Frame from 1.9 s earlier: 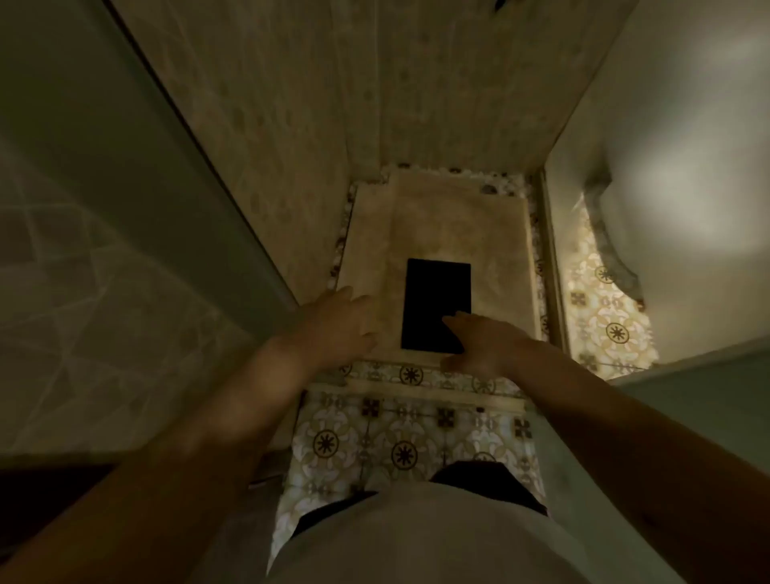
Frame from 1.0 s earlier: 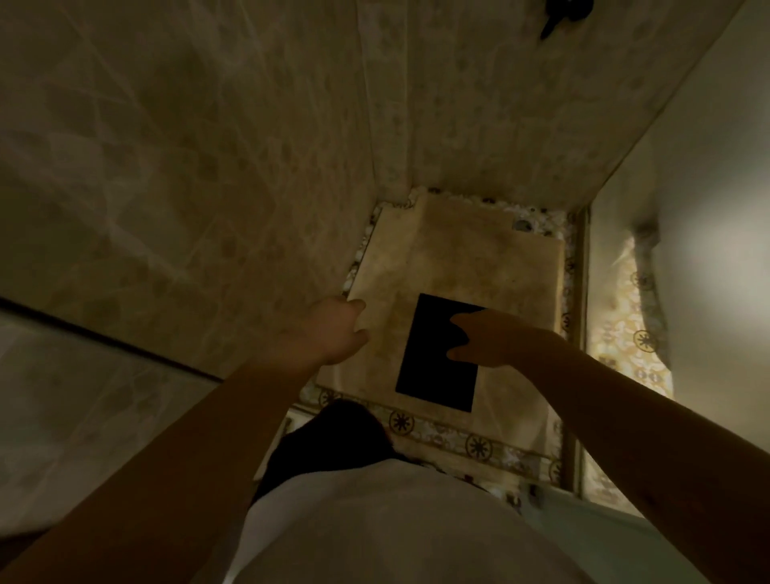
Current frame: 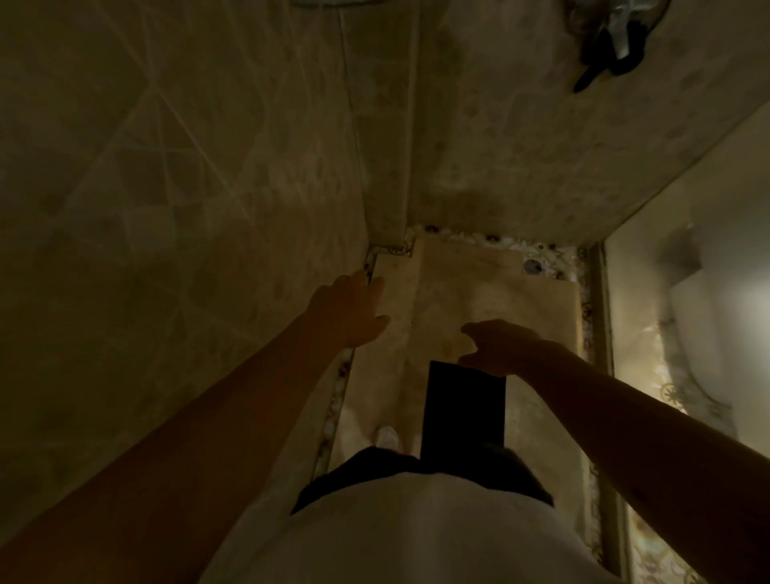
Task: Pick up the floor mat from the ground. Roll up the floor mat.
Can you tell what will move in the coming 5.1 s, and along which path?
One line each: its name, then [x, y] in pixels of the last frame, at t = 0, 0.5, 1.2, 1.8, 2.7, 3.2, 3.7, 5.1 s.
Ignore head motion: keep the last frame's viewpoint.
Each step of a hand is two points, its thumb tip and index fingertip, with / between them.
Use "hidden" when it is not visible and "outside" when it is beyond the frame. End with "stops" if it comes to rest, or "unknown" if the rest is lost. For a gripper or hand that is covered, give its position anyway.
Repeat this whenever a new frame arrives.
black rubber floor mat: [464, 420] [464, 420] [464, 420] [464, 420] [464, 420] [464, 420] [464, 420] [457, 437]
left hand: [388, 314]/[378, 275] [396, 247]/[391, 212] [488, 153]/[501, 133] [576, 158]/[598, 155] [706, 266]/[737, 295] [665, 304]/[667, 346] [606, 296]/[606, 332] [491, 374]/[485, 392]
right hand: [457, 357]/[464, 322] [450, 283]/[459, 259] [509, 201]/[526, 196] [568, 200]/[593, 214] [644, 302]/[656, 337] [597, 298]/[581, 313] [542, 293]/[524, 315] [458, 364]/[456, 384]

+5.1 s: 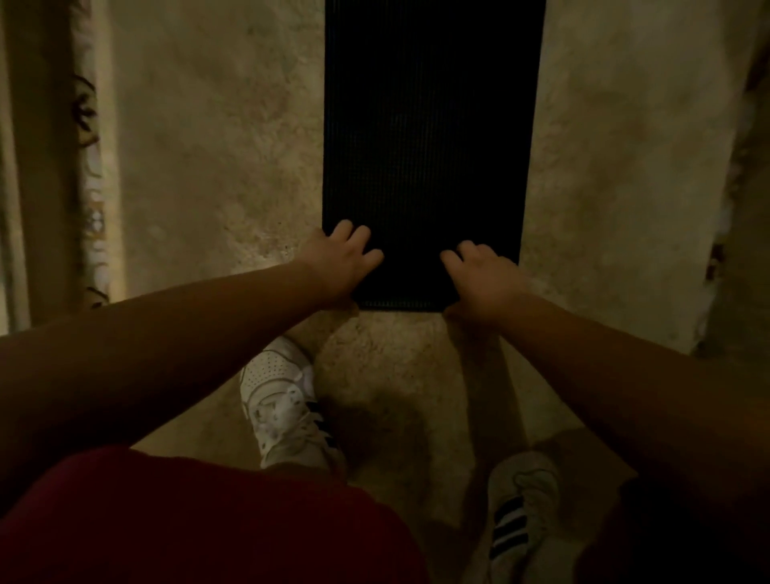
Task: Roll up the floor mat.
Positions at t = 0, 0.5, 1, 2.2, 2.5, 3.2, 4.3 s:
left hand: [358, 301]/[372, 252] [377, 296]/[375, 266] [364, 277]/[392, 261] [365, 257]/[383, 249] [368, 257]/[388, 248] [375, 274]/[388, 229] [385, 244]/[373, 222]
right hand: [446, 315]/[446, 263] [451, 284]/[451, 273] [458, 276]/[455, 271] [458, 266]/[452, 248] [459, 264]/[456, 248] [462, 249]/[467, 246] [452, 251]/[448, 235]

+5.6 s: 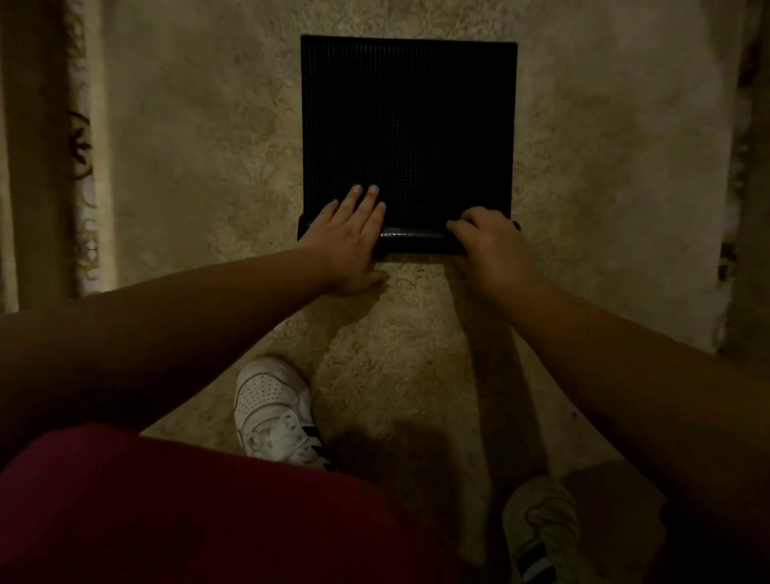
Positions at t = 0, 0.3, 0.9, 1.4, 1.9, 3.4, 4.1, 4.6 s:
black rubber floor mat: [409, 150] [408, 152] [406, 169] [407, 167] [407, 162] [399, 179] [391, 217] [386, 236]
left hand: [387, 271]/[380, 200] [382, 250]/[367, 211] [379, 239]/[372, 218] [379, 223]/[369, 211] [382, 234]/[373, 192] [394, 198]/[391, 184] [380, 248]/[374, 203] [389, 265]/[384, 210]
right hand: [464, 256]/[456, 226] [449, 248]/[447, 220] [434, 249]/[444, 232] [436, 236]/[446, 210] [435, 233]/[441, 201] [450, 233]/[457, 188] [428, 270]/[452, 218] [433, 283]/[439, 243]

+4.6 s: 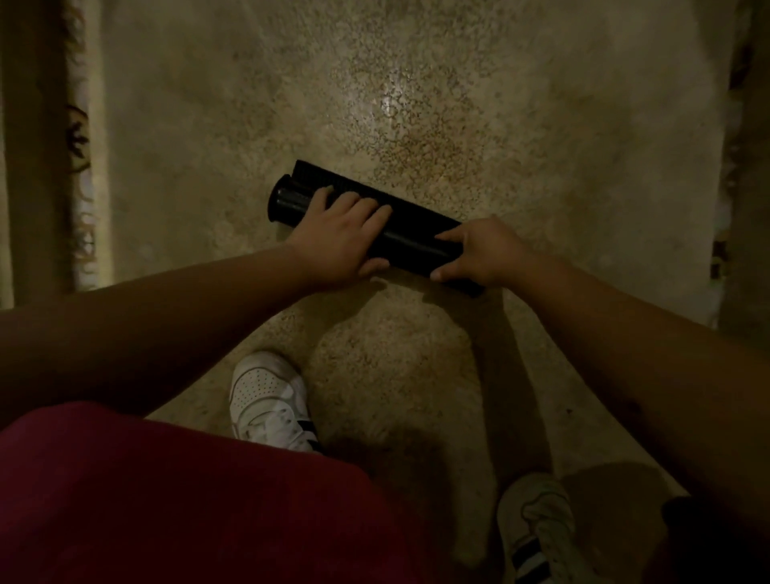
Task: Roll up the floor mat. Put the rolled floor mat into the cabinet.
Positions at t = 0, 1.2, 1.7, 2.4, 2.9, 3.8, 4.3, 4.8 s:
black rubber floor mat: [383, 231] [392, 204] [392, 214] [397, 189] [395, 190] [381, 133] hidden hidden
left hand: [386, 260]/[381, 205] [366, 221]/[379, 167] [366, 241]/[365, 192] [316, 206]/[318, 150] [303, 210]/[305, 149] [214, 125]/[217, 80] unknown
right hand: [429, 278]/[435, 239] [444, 254]/[452, 209] [457, 250]/[462, 199] [467, 214]/[479, 175] [473, 223]/[481, 173] [505, 157]/[505, 117] unknown

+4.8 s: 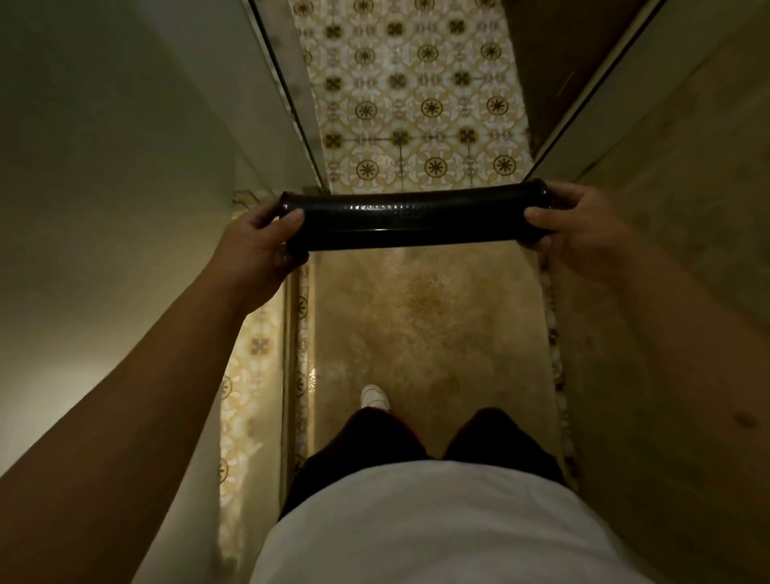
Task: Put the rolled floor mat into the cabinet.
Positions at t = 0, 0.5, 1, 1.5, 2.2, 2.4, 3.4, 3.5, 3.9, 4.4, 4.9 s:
black rubber floor mat: [411, 219] [441, 196] [493, 106] [446, 11] outside outside outside outside outside outside outside
left hand: [302, 219]/[305, 200] [335, 201]/[325, 172] [395, 105]/[375, 84] outside outside outside outside outside outside outside outside
right hand: [526, 215]/[519, 192] [555, 191]/[557, 163] [599, 100]/[600, 70] [541, 17]/outside outside outside outside outside outside outside outside

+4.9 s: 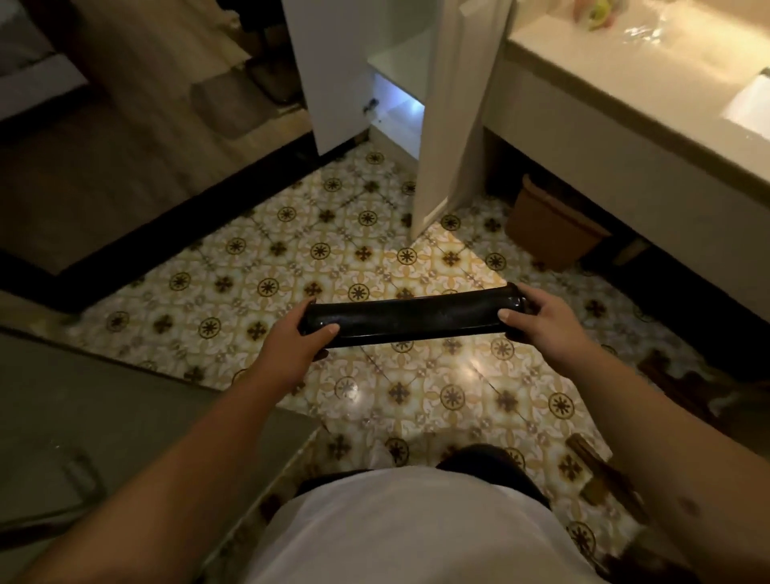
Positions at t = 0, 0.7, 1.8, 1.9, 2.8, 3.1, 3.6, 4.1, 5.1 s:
black rubber floor mat: [415, 318] [373, 190] [254, 94] [247, 82] outside outside outside outside [391, 100]
left hand: [333, 325]/[314, 296] [316, 216]/[286, 213] [203, 105]/[181, 107] [199, 92]/[178, 94] outside outside outside outside [373, 81]/[377, 79]
right hand: [498, 312]/[503, 284] [425, 159]/[417, 144] [300, 75]/[298, 68] [294, 65]/[289, 56] [341, 8]/[351, 2] outside [368, 11]/[382, 1] [388, 13]/[400, 2] [409, 115]/[423, 118]

